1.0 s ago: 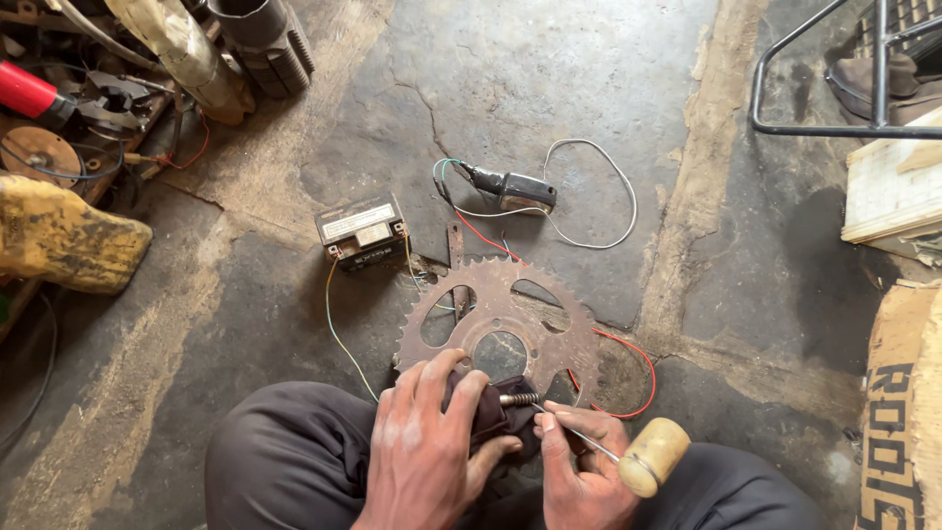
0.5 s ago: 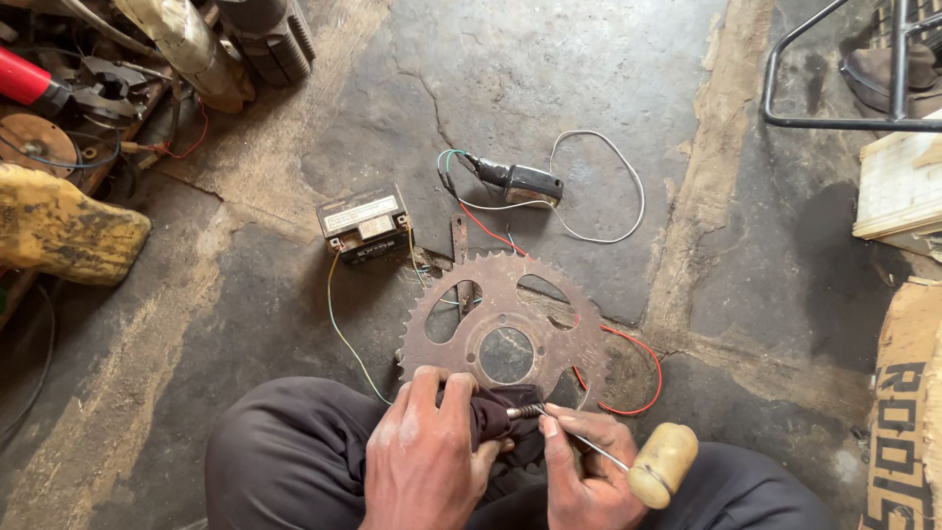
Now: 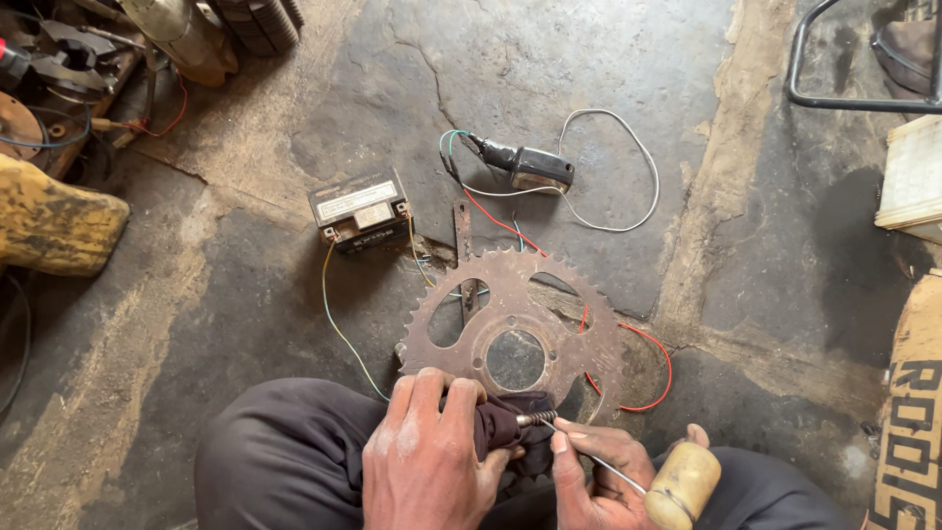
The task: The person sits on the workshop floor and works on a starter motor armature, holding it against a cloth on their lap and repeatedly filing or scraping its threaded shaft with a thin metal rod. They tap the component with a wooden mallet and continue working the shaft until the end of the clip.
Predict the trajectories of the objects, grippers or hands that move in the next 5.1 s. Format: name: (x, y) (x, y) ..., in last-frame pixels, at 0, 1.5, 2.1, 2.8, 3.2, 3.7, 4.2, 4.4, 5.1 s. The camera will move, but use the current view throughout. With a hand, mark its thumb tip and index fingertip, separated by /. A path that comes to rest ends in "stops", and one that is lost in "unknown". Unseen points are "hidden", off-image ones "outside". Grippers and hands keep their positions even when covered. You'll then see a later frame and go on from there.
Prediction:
armature with threaded shaft wrapped in dark cloth: (500, 423) (487, 414) (483, 417) (478, 416) (482, 414) (492, 417) (498, 410) (478, 411) (488, 444)
thin metal rod tool with yellowish mallet-like handle: (661, 487) (661, 491) (653, 503) (639, 508) (625, 495) (657, 500) (689, 488) (661, 481) (689, 472)
left hand: (507, 456)/(479, 390) (484, 439)/(446, 375) (481, 447)/(468, 392) (483, 448)/(465, 404) (490, 440)/(474, 409) (496, 435)/(489, 409) (500, 441)/(495, 401) (470, 442)/(471, 401) (482, 473)/(482, 418)
right hand: (562, 441)/(579, 441) (559, 435)/(578, 437) (549, 435)/(567, 439) (545, 441)/(560, 443) (532, 428)/(548, 424) (556, 432)/(573, 438) (585, 422)/(605, 424) (568, 425)/(585, 420) (593, 426)/(607, 424)

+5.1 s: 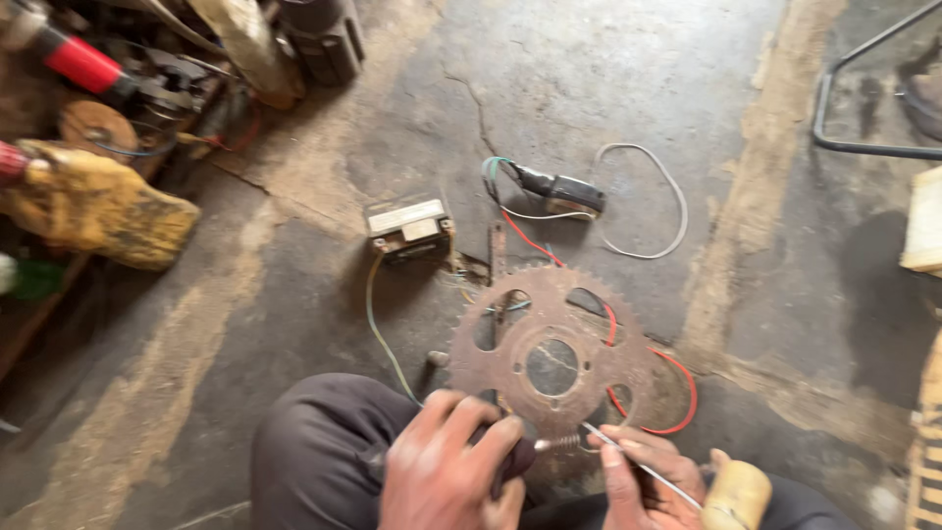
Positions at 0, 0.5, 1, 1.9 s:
armature with threaded shaft wrapped in dark cloth: (515, 452) (528, 436) (519, 446) (515, 446)
thin metal rod tool with yellowish mallet-like handle: (711, 499) (695, 508) (684, 519) (673, 520)
left hand: (507, 481)/(511, 426) (537, 474)/(520, 394) (533, 509)/(519, 404) (514, 491)/(516, 417)
right hand: (614, 448)/(629, 446) (594, 454)/(610, 456) (582, 467)/(601, 466) (570, 468)/(586, 465)

